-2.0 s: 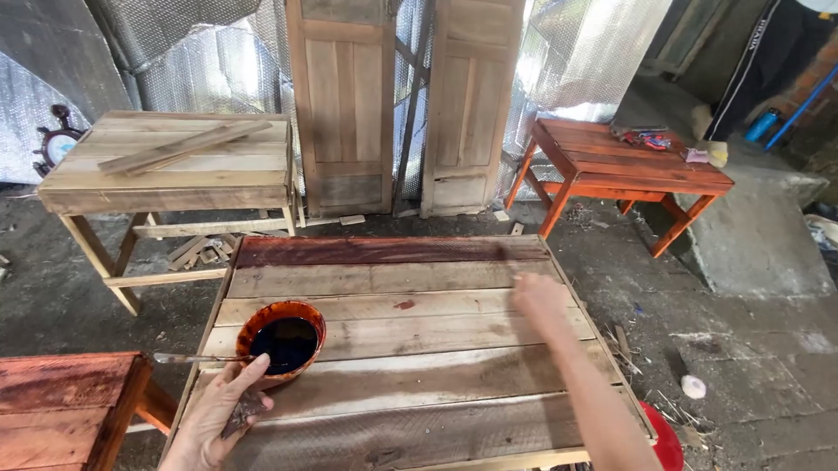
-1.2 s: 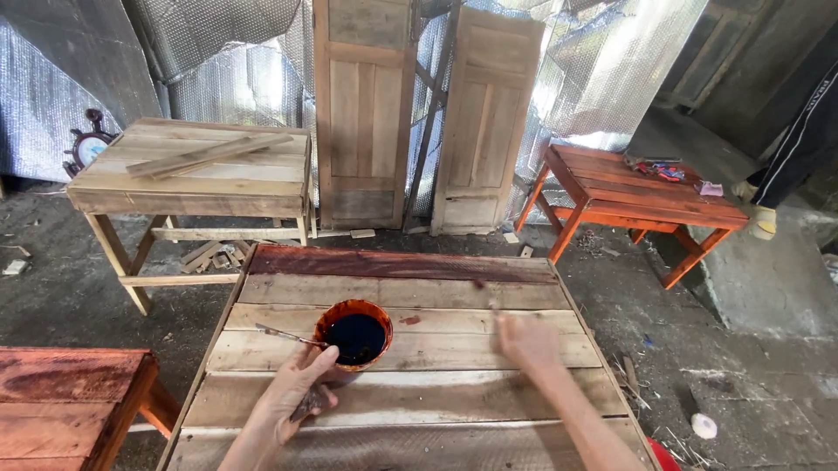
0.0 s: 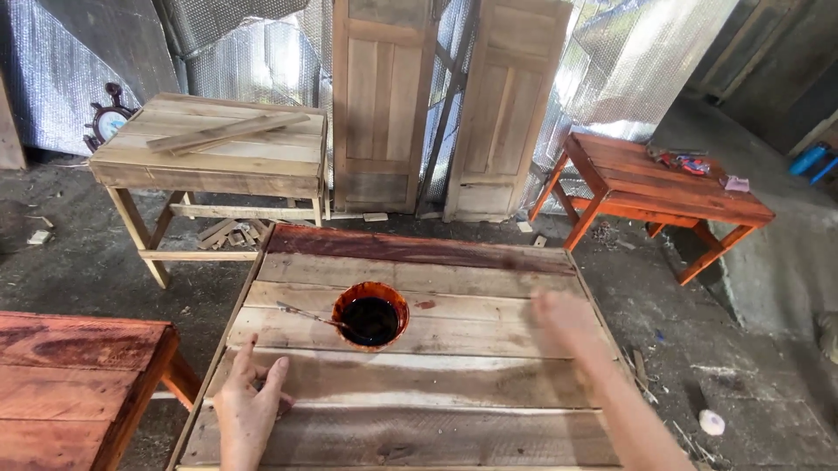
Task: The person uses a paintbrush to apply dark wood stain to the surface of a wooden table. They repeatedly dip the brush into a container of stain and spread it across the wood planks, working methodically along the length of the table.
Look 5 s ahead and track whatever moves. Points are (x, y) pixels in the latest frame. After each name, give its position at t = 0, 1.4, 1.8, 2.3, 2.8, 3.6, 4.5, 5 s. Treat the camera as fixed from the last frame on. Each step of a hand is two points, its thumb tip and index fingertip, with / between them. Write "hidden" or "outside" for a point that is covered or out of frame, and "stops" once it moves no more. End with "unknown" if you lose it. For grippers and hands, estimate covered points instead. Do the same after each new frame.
small white-handled brush: (524, 281) (471, 307) (435, 316) (424, 326) (421, 327) (424, 332) (408, 343) (424, 341)
metal spoon: (318, 318) (318, 318) (318, 318) (324, 330) stops
small stained rag: (267, 390) (269, 395) (264, 386) (294, 360) (311, 361) (304, 362) stops
left hand: (284, 363)/(248, 329) (284, 368)/(260, 335) (283, 346)/(266, 320) (309, 322)/(312, 309) (331, 338)/(335, 324) (307, 331)/(312, 332) (301, 332)/(307, 332) (298, 332)/(305, 332)
right hand: (536, 308)/(541, 308) (499, 338)/(488, 325) (457, 340)/(449, 316) (447, 349)/(437, 327) (443, 348)/(431, 331) (442, 354)/(432, 333) (430, 364)/(417, 345) (448, 354)/(430, 338)

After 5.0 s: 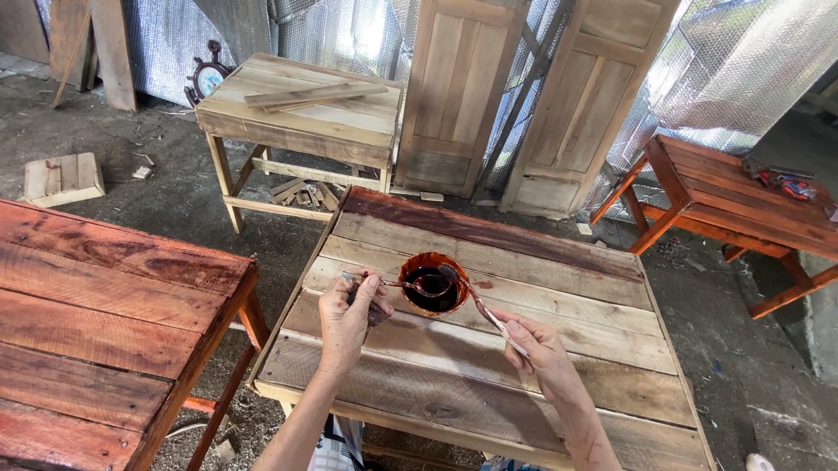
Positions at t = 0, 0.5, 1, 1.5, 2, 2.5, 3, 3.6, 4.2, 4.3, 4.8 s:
small white-handled brush: (484, 311) (493, 312) (489, 319) (485, 317) (484, 315) (484, 317) (480, 318) (500, 321) (531, 301) (578, 287) (625, 277)
small stained rag: (373, 309) (375, 310) (374, 308) (378, 308) (377, 307) (374, 305) (381, 309) (370, 324) (345, 335) stops
left hand: (375, 279)/(380, 281) (374, 279)/(378, 280) (373, 278)/(378, 279) (376, 278)/(378, 279) (374, 276)/(376, 279) (370, 275)/(370, 276) (380, 280)/(385, 280) (381, 302)/(365, 268) (355, 311)/(351, 292) stops
right hand: (507, 327)/(490, 310) (511, 322)/(485, 318) (506, 332)/(492, 317) (503, 342)/(495, 321) (501, 342)/(495, 321) (501, 344)/(497, 324) (506, 345)/(494, 330) (521, 330)/(502, 319) (551, 325)/(536, 314) (580, 316)/(579, 310) (633, 292)/(628, 286)

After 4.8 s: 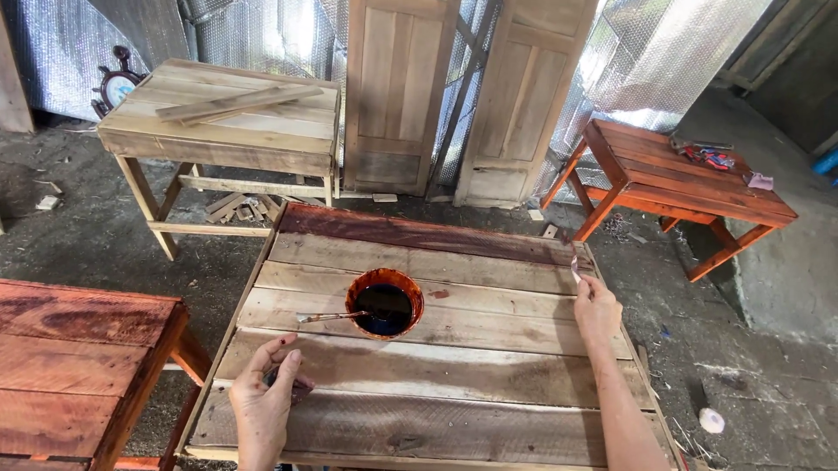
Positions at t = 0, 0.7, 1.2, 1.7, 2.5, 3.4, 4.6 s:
small white-handled brush: (576, 268) (583, 263) (589, 259) (544, 261) (599, 264) (558, 278) (590, 271)
right hand: (585, 283)/(580, 277) (594, 274)/(586, 269) (599, 273)/(592, 267) (551, 278)/(545, 277) (601, 281)/(600, 267) (566, 301)/(558, 272) (594, 282)/(605, 294)

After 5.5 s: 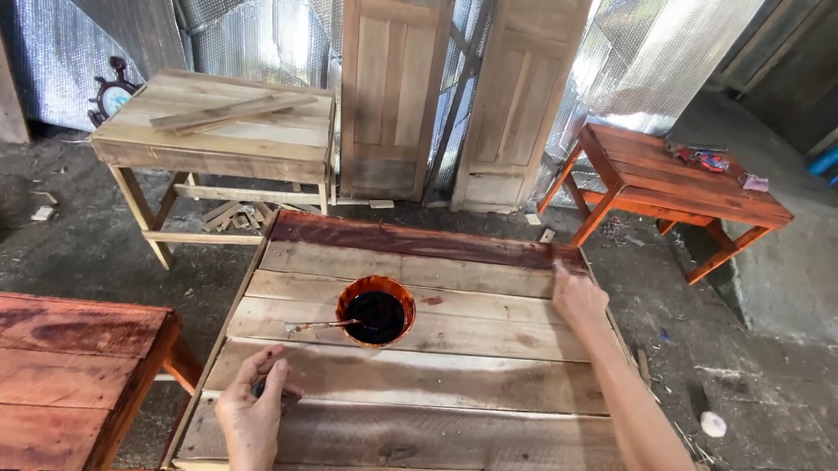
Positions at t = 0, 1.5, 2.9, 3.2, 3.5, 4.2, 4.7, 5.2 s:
small white-handled brush: (558, 266) (533, 263) (586, 292) (591, 277) (594, 293) (590, 294) (598, 293) (591, 291)
right hand: (563, 277)/(556, 261) (539, 271)/(542, 289) (592, 311)/(591, 314) (596, 300)/(594, 295) (597, 308)/(601, 310) (595, 309)/(591, 303) (603, 309)/(603, 315) (596, 309)/(595, 333)

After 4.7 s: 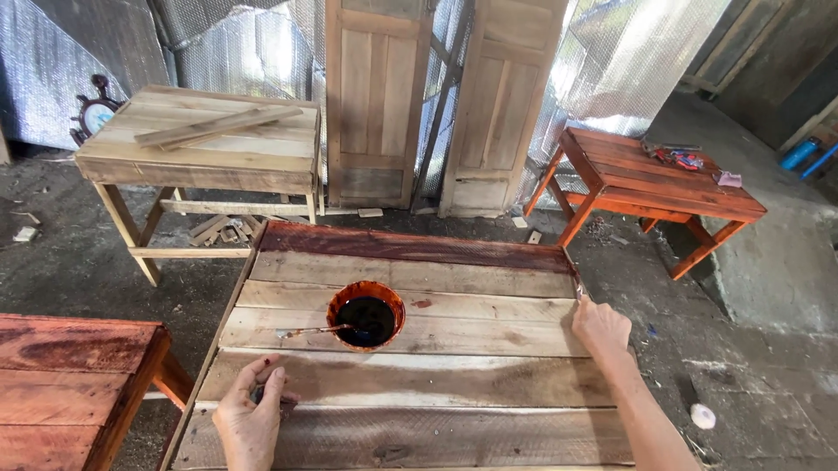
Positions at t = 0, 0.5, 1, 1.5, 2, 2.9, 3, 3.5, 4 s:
small white-handled brush: (580, 290) (573, 288) (495, 273) (505, 262) (461, 268) (530, 267) (564, 266) (550, 291) (557, 289)
right hand: (585, 305)/(585, 311) (578, 305)/(578, 328) (501, 285)/(496, 279) (512, 279)/(511, 285) (469, 280)/(469, 288) (530, 270)/(542, 298) (570, 287)/(571, 286) (556, 308)/(556, 310) (563, 310)/(564, 313)

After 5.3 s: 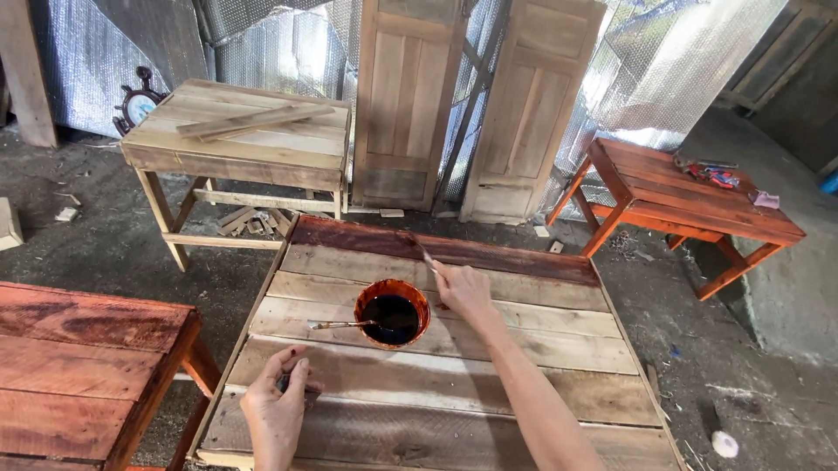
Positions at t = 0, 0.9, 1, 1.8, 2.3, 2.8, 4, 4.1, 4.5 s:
small white-handled brush: (428, 259) (504, 300) (511, 297) (461, 327) (438, 337) (436, 334) (491, 312) (526, 291) (511, 274)
small stained rag: (285, 381) (288, 384) (289, 384) (326, 351) (321, 351) (317, 355) (319, 377) (306, 383) (300, 385)
left hand: (306, 363)/(303, 346) (307, 363)/(307, 348) (310, 366)/(307, 348) (338, 326)/(342, 315) (329, 328)/(335, 323) (323, 325)/(327, 330) (338, 357)/(322, 322) (322, 364)/(308, 330) (320, 366)/(312, 340)
right hand: (440, 272)/(432, 261) (518, 319)/(507, 309) (523, 316)/(513, 308) (480, 352)/(466, 333) (461, 361)/(446, 340) (458, 359)/(443, 338) (504, 331)/(492, 321) (533, 306)/(522, 301) (520, 284)/(515, 277)

